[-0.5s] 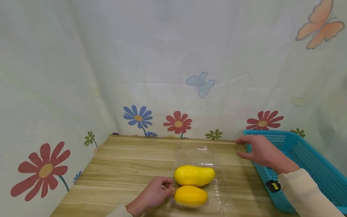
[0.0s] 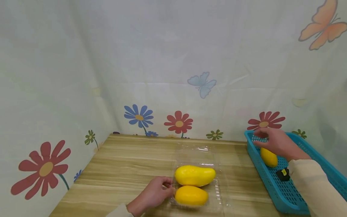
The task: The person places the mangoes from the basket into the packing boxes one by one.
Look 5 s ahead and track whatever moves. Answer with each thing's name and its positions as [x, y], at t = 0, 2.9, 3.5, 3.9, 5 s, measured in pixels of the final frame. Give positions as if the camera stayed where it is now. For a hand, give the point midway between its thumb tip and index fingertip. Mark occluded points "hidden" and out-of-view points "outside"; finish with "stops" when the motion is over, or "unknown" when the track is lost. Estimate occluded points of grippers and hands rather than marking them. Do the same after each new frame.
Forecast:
right hand: [248, 139] [263, 159] [265, 162] unknown

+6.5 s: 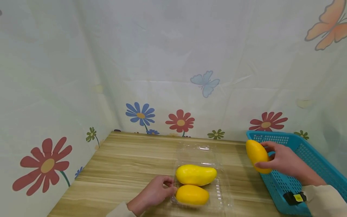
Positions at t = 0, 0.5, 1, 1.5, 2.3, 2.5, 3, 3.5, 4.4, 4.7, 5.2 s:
yellow mango: [259, 157] [246, 162] [235, 170] [227, 176] [216, 186] [215, 188] [216, 193] stops
right hand: [250, 154] [239, 160] [227, 168] [220, 173] [210, 186] [211, 187] [212, 190] [209, 194] [210, 186] [217, 171] [220, 163]

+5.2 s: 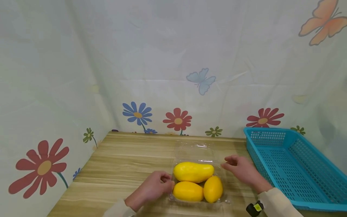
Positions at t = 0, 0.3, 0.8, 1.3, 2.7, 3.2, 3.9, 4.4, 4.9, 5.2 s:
left hand: [170, 179] [166, 161] [171, 157] [174, 156] [172, 152] [172, 152] [172, 157] [168, 174] [169, 187] [169, 189]
right hand: [217, 160] [217, 156] [214, 157] [213, 157] [215, 155] [217, 156] [217, 160] [224, 175] [224, 191] [223, 192]

